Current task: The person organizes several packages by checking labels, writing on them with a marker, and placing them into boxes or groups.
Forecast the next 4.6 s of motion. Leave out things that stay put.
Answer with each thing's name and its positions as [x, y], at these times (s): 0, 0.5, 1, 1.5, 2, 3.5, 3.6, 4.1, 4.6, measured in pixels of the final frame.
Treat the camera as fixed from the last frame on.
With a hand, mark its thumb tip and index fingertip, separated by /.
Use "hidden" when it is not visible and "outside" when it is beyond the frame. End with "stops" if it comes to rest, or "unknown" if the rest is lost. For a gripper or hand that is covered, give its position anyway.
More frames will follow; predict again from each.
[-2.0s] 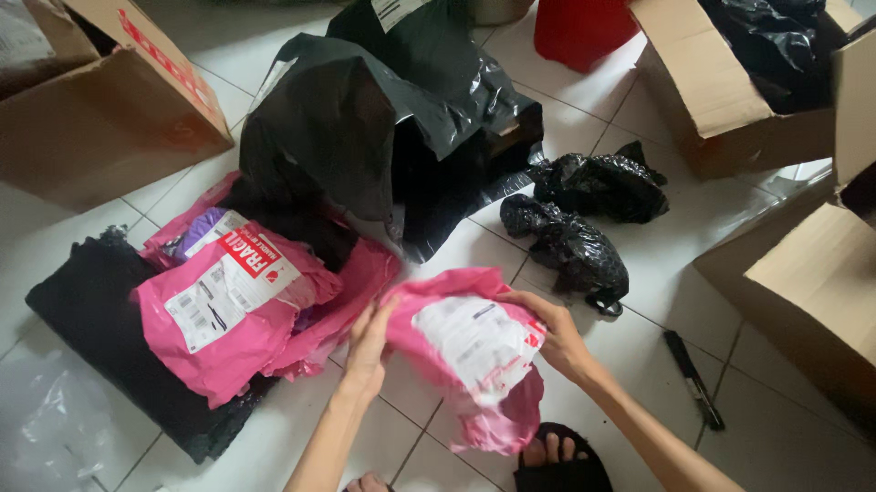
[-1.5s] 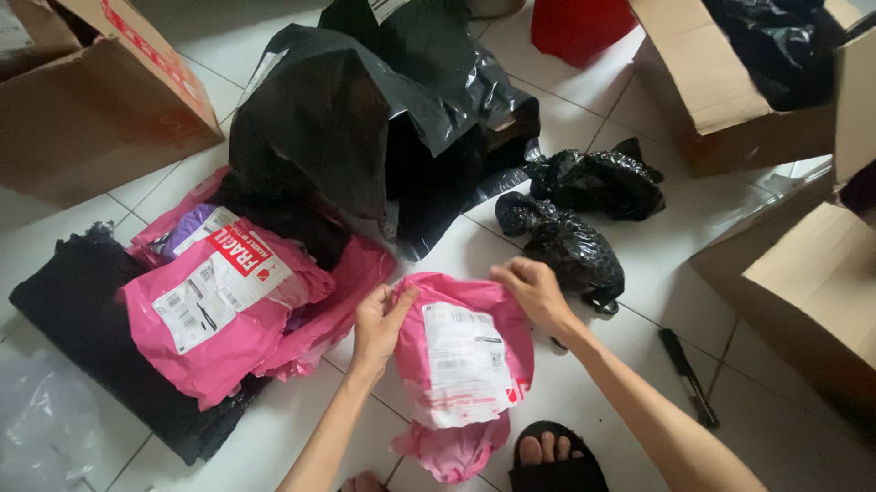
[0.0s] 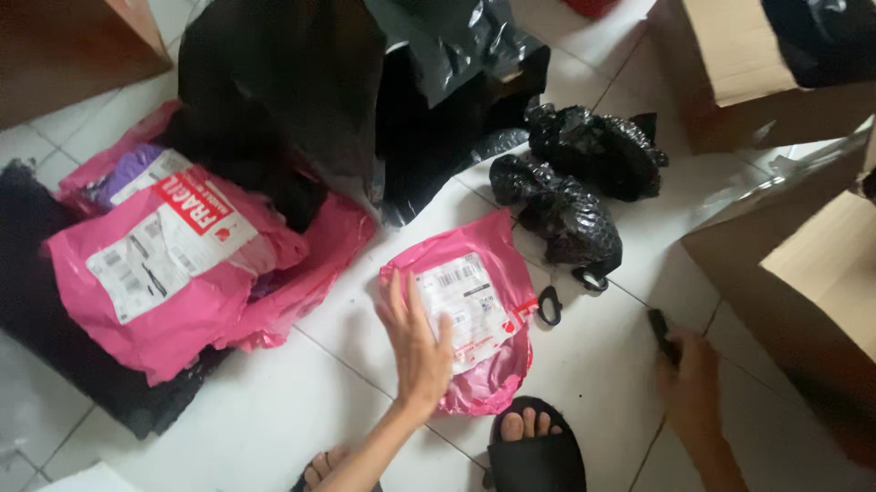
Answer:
pink mailer bag with white label: [463, 312] [461, 291] [461, 291] [465, 301] [460, 281] stops
black marker: [667, 342] [556, 341] [527, 334] [565, 285] [483, 307] [472, 316] [475, 312] [489, 310] [469, 322]
black marker cap: [658, 324] [500, 341] [484, 363] [415, 309] [423, 298] stops
left hand: [447, 311]/[409, 273] [504, 349]/[494, 336] [502, 366]/[495, 366] [436, 323]/[420, 302] [452, 314]/[426, 270] [447, 317]/[426, 268] stops
right hand: [658, 355]/[671, 331] [529, 349]/[518, 345] [508, 303]/[535, 343] [595, 254]/[534, 266] [463, 306]/[469, 292] [452, 314]/[460, 299] [456, 311]/[465, 295] [470, 306]/[481, 293] [449, 324]/[456, 307]

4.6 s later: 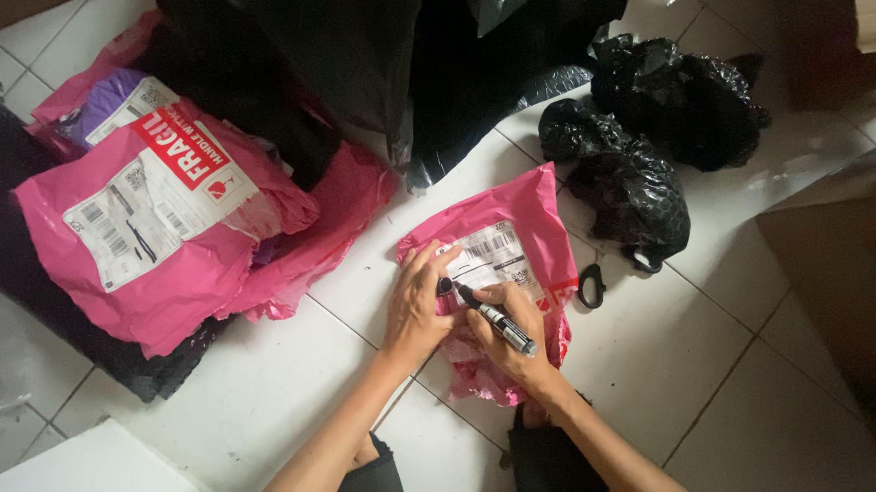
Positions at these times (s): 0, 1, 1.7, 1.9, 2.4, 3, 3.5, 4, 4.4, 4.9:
pink mailer bag with white label: [490, 271] [488, 269] [487, 271] [488, 272] [487, 272] [486, 273] [486, 277] [487, 284] [487, 284] [492, 308]
black marker: [498, 321] [497, 312] [516, 318] [505, 322] [500, 320] [498, 319] [517, 327] [536, 368] [543, 453] [696, 378]
black marker cap: [443, 286] [443, 286] [441, 287] [441, 287] [442, 289] [440, 290] [440, 290] [463, 345] [505, 429] [681, 347]
left hand: [465, 306]/[451, 247] [475, 310]/[450, 249] [477, 307]/[449, 250] [474, 308]/[450, 250] [467, 308]/[450, 250] [466, 309]/[449, 252] [473, 308]/[449, 250] [464, 329]/[453, 331] [496, 420]/[486, 408] [453, 280]/[425, 231]
right hand: [472, 315]/[484, 297] [474, 304]/[486, 286] [489, 307]/[499, 292] [479, 315]/[489, 297] [475, 310]/[485, 292] [476, 310]/[487, 292] [490, 322]/[496, 305] [513, 378]/[508, 352] [525, 439]/[523, 436] [680, 386]/[691, 372]

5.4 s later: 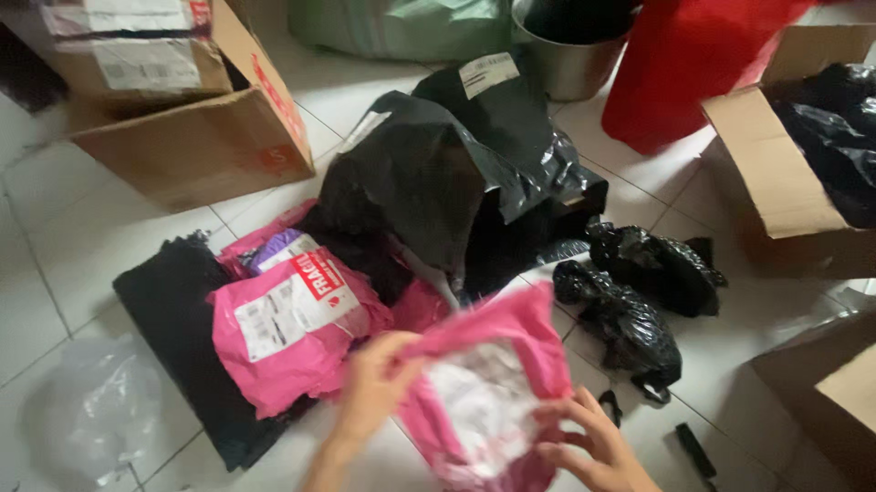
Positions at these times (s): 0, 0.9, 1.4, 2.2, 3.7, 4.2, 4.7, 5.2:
pink mailer bag with white label: [485, 394] [290, 294] [295, 277] stops
crumpled black plastic wrap: [623, 325] [623, 325] [593, 307] [518, 298] hidden hidden hidden hidden
crumpled black plastic wrap: [657, 268] [657, 268] [657, 268] [657, 268] [624, 262] [493, 256] hidden hidden
large black plastic mailer bag: [411, 191] [411, 191] [411, 191] [428, 189] [424, 186] [412, 180] [396, 175] [407, 179]
left hand: [422, 363]/[422, 345] [335, 307]/[310, 281] [400, 241]/[387, 214] [440, 199]/[503, 129] [443, 188]/[480, 120] [430, 189]/[483, 114] [432, 202]/[468, 122] [460, 193]/[474, 126]
right hand: [540, 452]/[533, 415] [369, 324]/[363, 301] [595, 335]/[627, 269] [577, 276]/[565, 287] [634, 290]/[647, 233] [508, 227]/[496, 231] [416, 200]/[408, 190] [518, 192]/[504, 192]

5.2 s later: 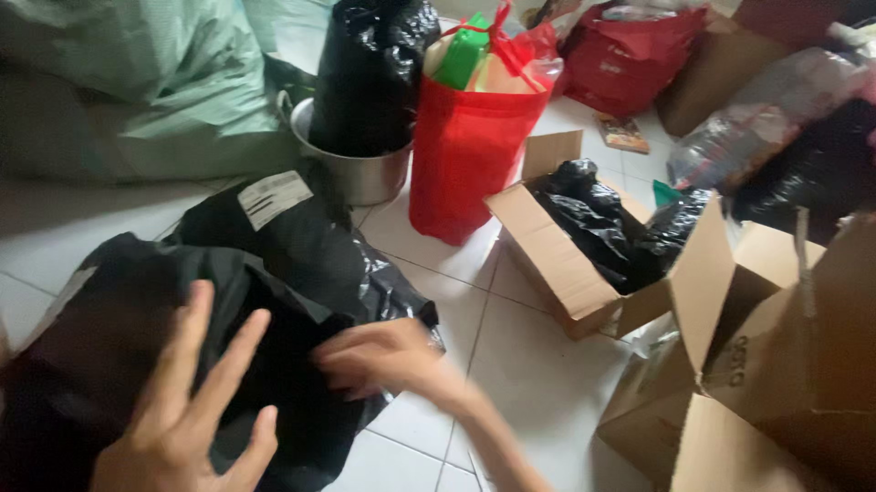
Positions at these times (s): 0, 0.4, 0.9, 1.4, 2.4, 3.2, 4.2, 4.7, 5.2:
large black plastic mailer bag: [192, 362] [200, 358] [204, 361] [193, 355] [202, 359] [216, 372] [194, 379] [189, 356] [195, 352]
small open cardboard box: [589, 246] [577, 238] [576, 240] [582, 248] [538, 283] stops
long black plastic wrap bundle: [673, 230] [673, 230] [673, 230] [673, 230] [626, 242] [481, 420] hidden hidden hidden
black mailer bag with white label: [589, 221] [589, 221] [589, 221] [589, 221] [589, 221] [589, 221] [589, 221] [589, 221] [519, 253]
left hand: [263, 410]/[260, 321] [299, 410]/[292, 352] [319, 428]/[318, 379] [326, 439]/[327, 392] [303, 445]/[312, 407] [230, 432]/[239, 356] [206, 464]/[201, 341] [174, 380]/[172, 297] [197, 362]/[239, 310]
right hand: [350, 359]/[334, 357] [539, 239]/[566, 242] [461, 330]/[466, 328] [544, 295]/[565, 262] [595, 250]/[574, 237] [462, 358]/[441, 354] [183, 453]/[169, 401] [368, 385]/[341, 383] [513, 269]/[516, 243]

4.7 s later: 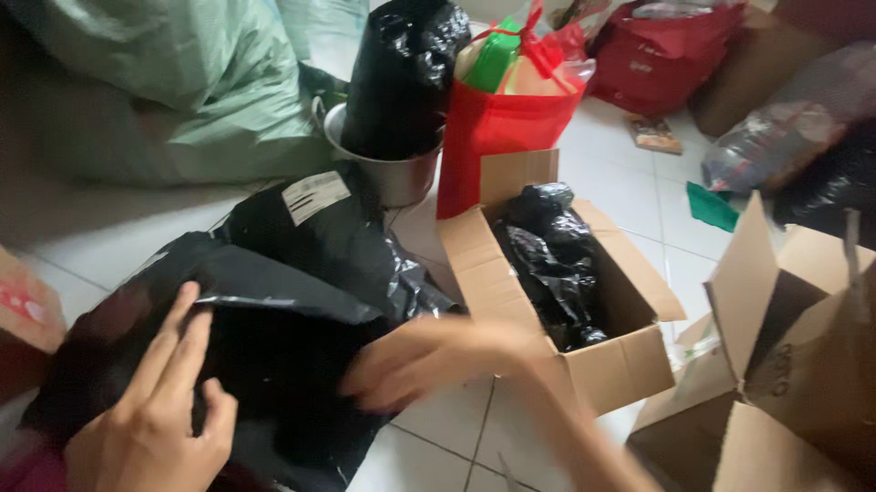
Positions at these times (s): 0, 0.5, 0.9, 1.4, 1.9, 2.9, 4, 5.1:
large black plastic mailer bag: [219, 355] [224, 350] [218, 363] [224, 365] [175, 397] [175, 397] [175, 397] [220, 370]
black mailer bag with white label: [552, 267] [548, 254] [561, 245] [641, 189] [600, 424] [590, 455] outside [383, 410]
left hand: [208, 385]/[207, 302] [229, 366]/[270, 313] [223, 376]/[261, 286] [335, 372]/[349, 315] [395, 324]/[508, 319] [379, 374]/[408, 365] outside/[531, 462] [260, 425]/[293, 330]
right hand: [399, 394]/[370, 389] [541, 271]/[544, 244] [601, 228]/[586, 212] [763, 98]/[746, 62] [825, 431]/[778, 402] [716, 484]/[696, 442] outside [423, 399]/[410, 406]

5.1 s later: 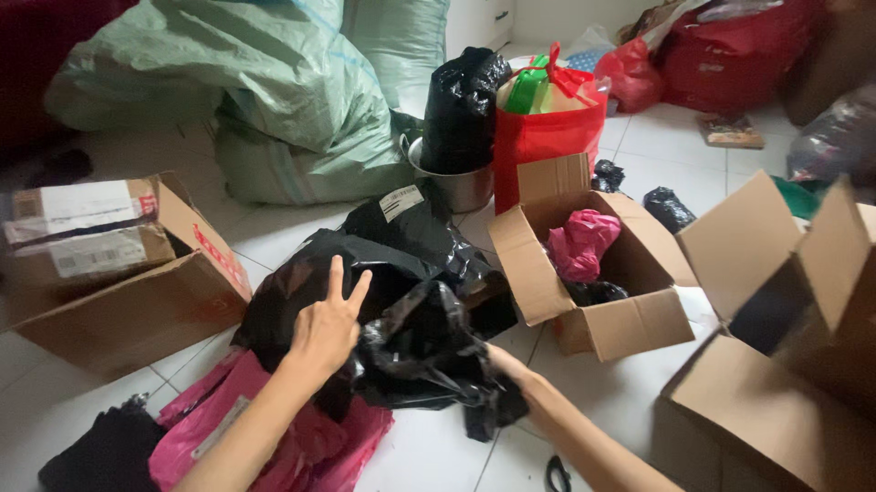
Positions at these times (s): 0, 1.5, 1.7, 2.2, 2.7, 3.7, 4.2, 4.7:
large black plastic mailer bag: [328, 307] [321, 280] [296, 307] [303, 294] [325, 277] [315, 274] [320, 262] [320, 262]
black mailer bag with white label: [431, 355] [360, 277] [314, 300] [346, 302] [383, 305] stops
crumpled pink mailer with white label: [582, 243] [582, 243] [582, 243] [582, 243] [560, 258] [415, 302] [428, 314] [404, 269]
left hand: [349, 321]/[366, 268] [294, 328]/[285, 299] [289, 322]/[286, 312] [299, 329]/[295, 303] [359, 322]/[375, 303] [356, 288]/[359, 244] [371, 267]/[379, 265] [373, 282]/[366, 267]
right hand: [462, 353]/[453, 359] [318, 299]/[312, 303] [277, 338]/[283, 344] [297, 320]/[304, 313] [533, 227]/[538, 221] [434, 295]/[449, 286] [445, 321]/[462, 312] [511, 278]/[505, 262]

